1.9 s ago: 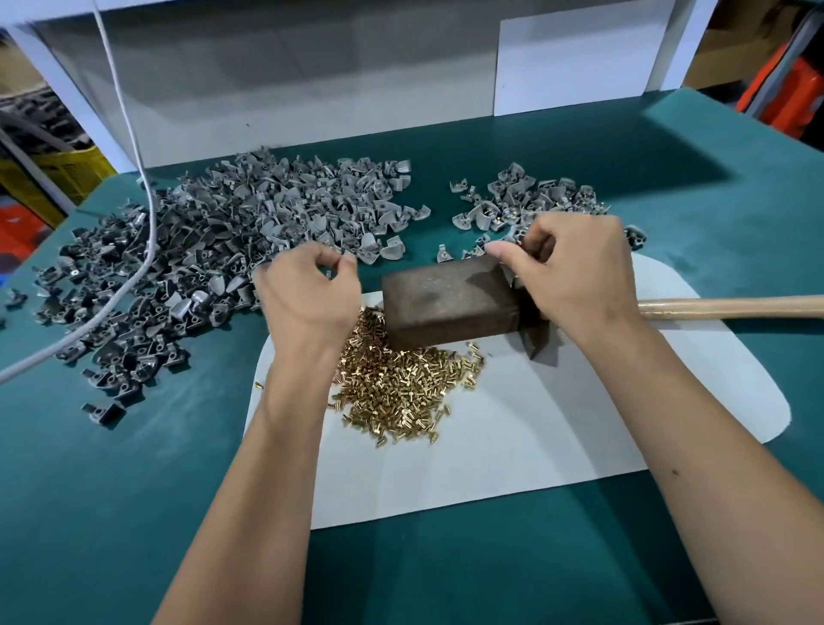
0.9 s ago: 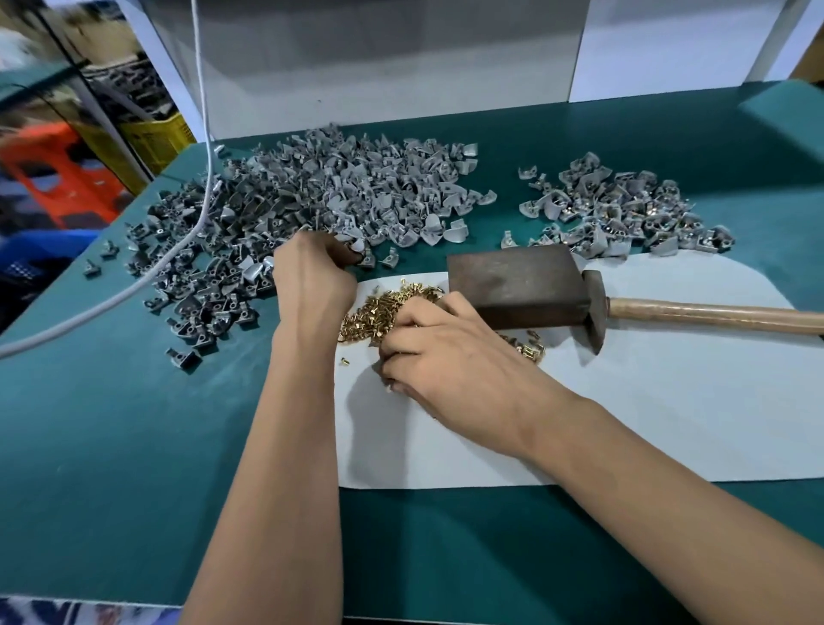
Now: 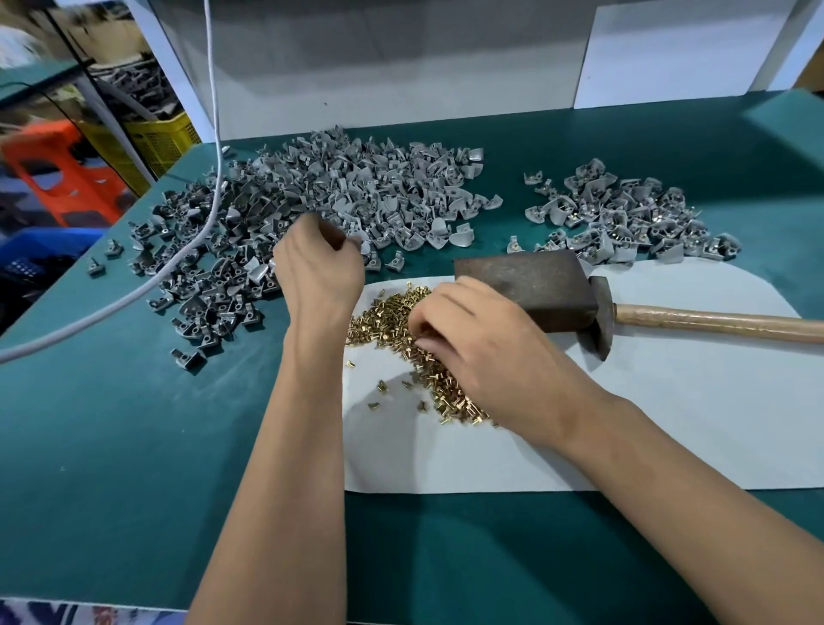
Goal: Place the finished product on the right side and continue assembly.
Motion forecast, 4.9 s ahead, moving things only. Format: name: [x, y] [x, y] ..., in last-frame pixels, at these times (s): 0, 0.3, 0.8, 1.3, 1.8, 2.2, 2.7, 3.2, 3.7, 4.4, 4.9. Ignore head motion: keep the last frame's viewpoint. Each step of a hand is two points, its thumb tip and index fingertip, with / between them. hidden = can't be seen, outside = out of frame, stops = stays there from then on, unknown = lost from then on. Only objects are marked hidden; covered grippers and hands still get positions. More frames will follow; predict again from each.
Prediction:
small gray plastic clip: [348, 240] [406, 238] [467, 228] [505, 240] [516, 243] [518, 247] [521, 253] [515, 244] [536, 237] [534, 251] [534, 254]
small brass nail: [416, 339] [441, 321] [511, 248] [519, 249] [522, 245] [523, 250] [526, 256] [524, 247] [541, 239] [540, 250] [538, 253]
left hand: [352, 237]/[342, 245] [410, 236]/[400, 229] [459, 239]/[467, 214] [491, 250]/[503, 230] [510, 255]/[515, 225] [511, 262]/[513, 234] [515, 267]/[517, 243] [504, 252]/[511, 235] [531, 257]/[528, 229] [526, 270]/[527, 255] [527, 272]/[528, 258]
right hand: [421, 337]/[421, 331] [444, 313]/[457, 309] [521, 254]/[517, 237] [534, 240]/[526, 232] [534, 241]/[526, 231] [534, 248]/[528, 252] [538, 255]/[533, 257] [544, 244]/[537, 239] [557, 233]/[553, 234] [556, 249]/[552, 254] [556, 255]/[553, 257]

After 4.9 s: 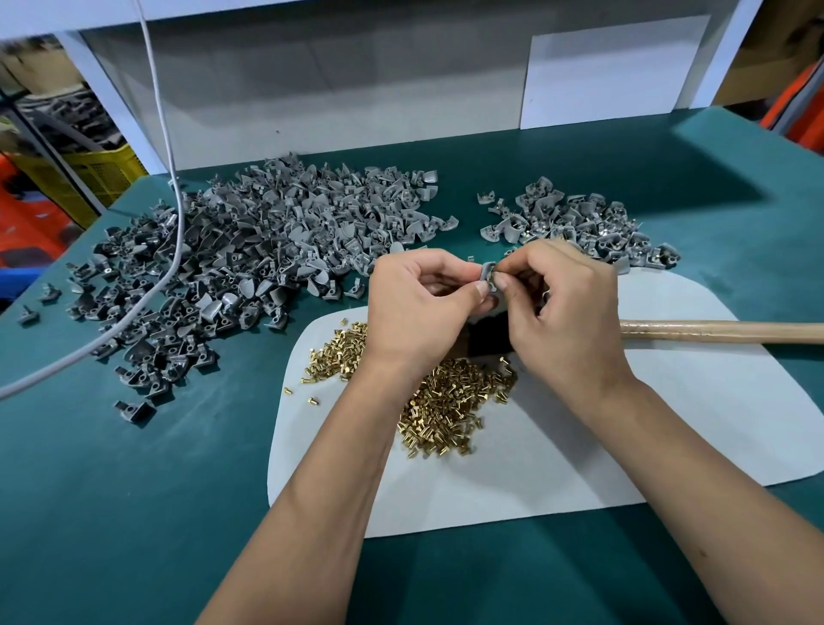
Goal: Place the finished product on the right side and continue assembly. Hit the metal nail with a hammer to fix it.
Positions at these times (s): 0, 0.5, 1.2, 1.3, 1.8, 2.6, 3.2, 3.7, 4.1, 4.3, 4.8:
hammer with wooden handle: [654, 330] [654, 330] [592, 244] [556, 222] [535, 247] [517, 212] [528, 195] [500, 255] [576, 281] [584, 319] [644, 329]
small gray plastic clip: [489, 277] [484, 272] [487, 300] [488, 300] [490, 298] [490, 296] [488, 296] [485, 301] [484, 295] stops
small brass nail: [493, 276] [492, 270] [485, 296] [486, 296] [487, 295] [487, 294] [485, 294] [484, 292] [483, 291] [485, 290] [484, 284]
left hand: [484, 294]/[483, 281] [483, 285]/[483, 265] [476, 305]/[475, 298] [477, 306]/[476, 300] [477, 306]/[476, 298] [479, 304]/[477, 296] [477, 304]/[473, 296] [474, 307]/[473, 300] [471, 299]/[479, 297] stops
right hand: [510, 277]/[507, 279] [509, 257]/[506, 273] [576, 254]/[583, 257] [553, 241]/[570, 271] [536, 250]/[551, 274] [512, 228]/[520, 233] [523, 219]/[534, 237] [501, 253]/[513, 265] [578, 293]/[592, 295] [588, 331]/[595, 330] [483, 295]/[480, 281]

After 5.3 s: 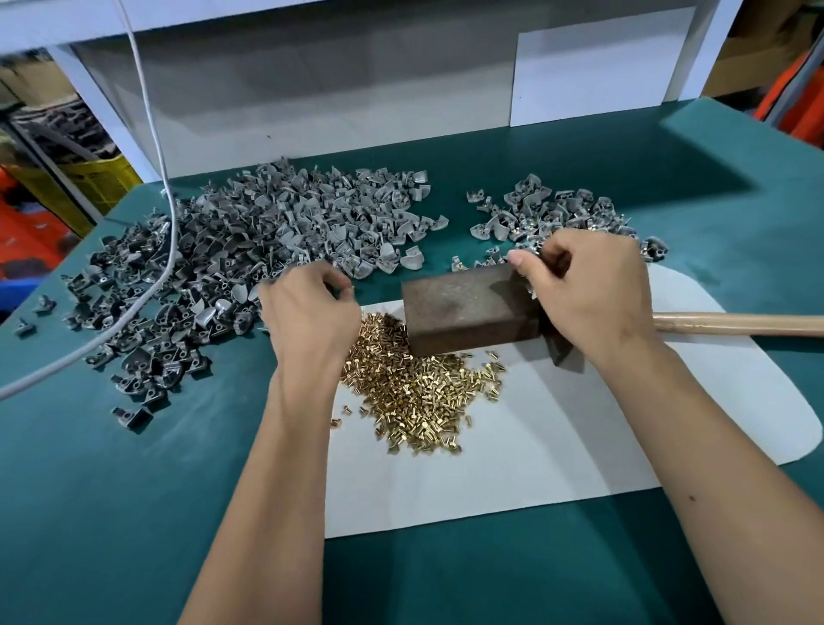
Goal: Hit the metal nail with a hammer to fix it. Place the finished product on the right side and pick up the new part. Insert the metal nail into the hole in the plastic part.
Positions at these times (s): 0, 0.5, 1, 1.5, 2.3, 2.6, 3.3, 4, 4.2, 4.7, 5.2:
small gray plastic clip: hidden hidden hidden [406, 257] [329, 241] [345, 257] [287, 247] [409, 268] [423, 266] [445, 272] [455, 276]
small brass nail: hidden hidden hidden hidden hidden hidden hidden [437, 274] [438, 278] [451, 277] [459, 280]
left hand: [341, 293]/[355, 289] [338, 282]/[350, 270] [387, 264]/[422, 253] [396, 255]/[413, 245] [329, 242]/[324, 248] [356, 261]/[347, 252] [284, 251]/[285, 240] [408, 289]/[403, 263] [417, 289]/[415, 264] [440, 288]/[440, 270] [450, 292]/[449, 278]
right hand: [513, 248]/[544, 275] [491, 262]/[486, 250] [376, 417]/[382, 384] [383, 378]/[385, 367] [377, 369]/[408, 352] [376, 373]/[405, 367] [309, 430]/[315, 421] [446, 281]/[440, 272] [450, 278]/[440, 262] [457, 269]/[477, 243] [467, 277]/[486, 249]

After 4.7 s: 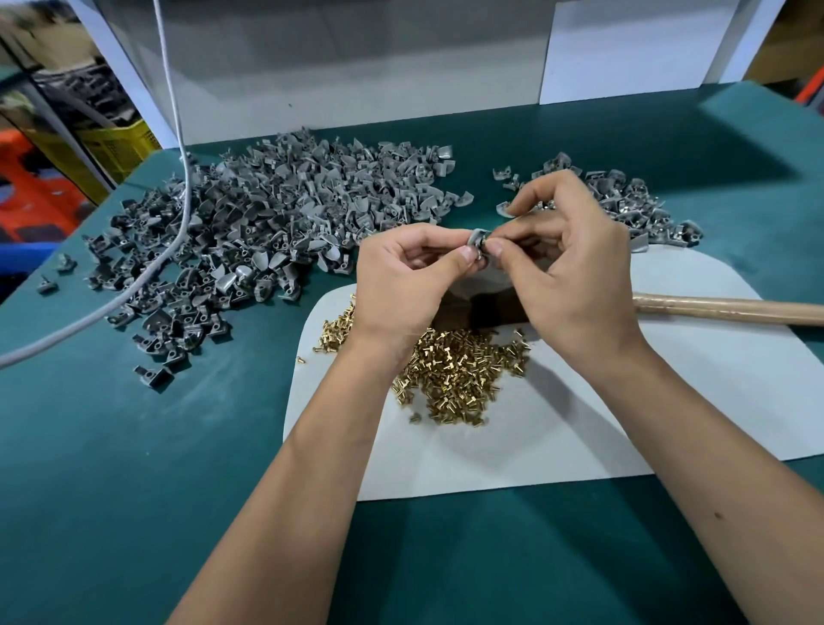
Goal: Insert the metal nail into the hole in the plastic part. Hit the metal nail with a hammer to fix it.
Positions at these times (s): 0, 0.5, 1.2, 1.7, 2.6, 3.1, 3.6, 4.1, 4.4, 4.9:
hammer with wooden handle: [669, 305] [669, 305] [669, 305] [669, 305] [669, 305] [585, 300] [607, 207] [524, 198] [534, 160] [514, 223]
small gray plastic clip: [478, 242] [487, 247] [475, 240] [477, 233] [479, 247] [486, 276] [489, 274] [490, 274] [493, 272] [485, 276]
small brass nail: [484, 247] [492, 251] [483, 244] [485, 238] [487, 254] [484, 271] stops
left hand: [470, 260]/[472, 241] [480, 265]/[480, 250] [473, 257]/[472, 247] [476, 257]/[465, 227] [484, 272]/[477, 242] [476, 280]/[476, 272] [477, 279]/[477, 274] [476, 281]/[480, 272] [481, 280]/[484, 273] [474, 284]/[477, 274]
right hand: [491, 239]/[514, 213] [500, 248]/[524, 219] [495, 238]/[494, 232] [500, 232]/[493, 230] [498, 254]/[496, 255] [600, 298]/[604, 302] [604, 223]/[604, 221] [517, 208]/[530, 235] [520, 188]/[528, 213] [510, 225]/[529, 248]

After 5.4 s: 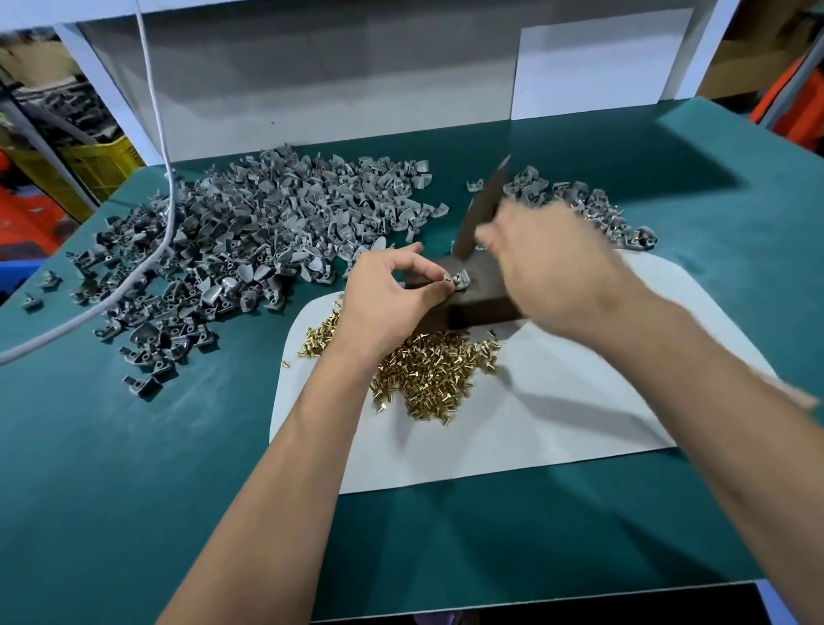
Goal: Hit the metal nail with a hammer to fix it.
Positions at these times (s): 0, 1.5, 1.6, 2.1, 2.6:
hammer with wooden handle: [484, 211] [554, 261] [558, 288] [633, 297] [633, 297]
left hand: [449, 290]/[449, 282] [439, 286]/[444, 286] [440, 283]/[445, 283] [442, 280]/[447, 280] [427, 248]/[433, 263]
right hand: [480, 225]/[493, 242] [560, 276]/[565, 280] [569, 298]/[569, 300] [449, 284]/[444, 263] [501, 218]/[533, 229]

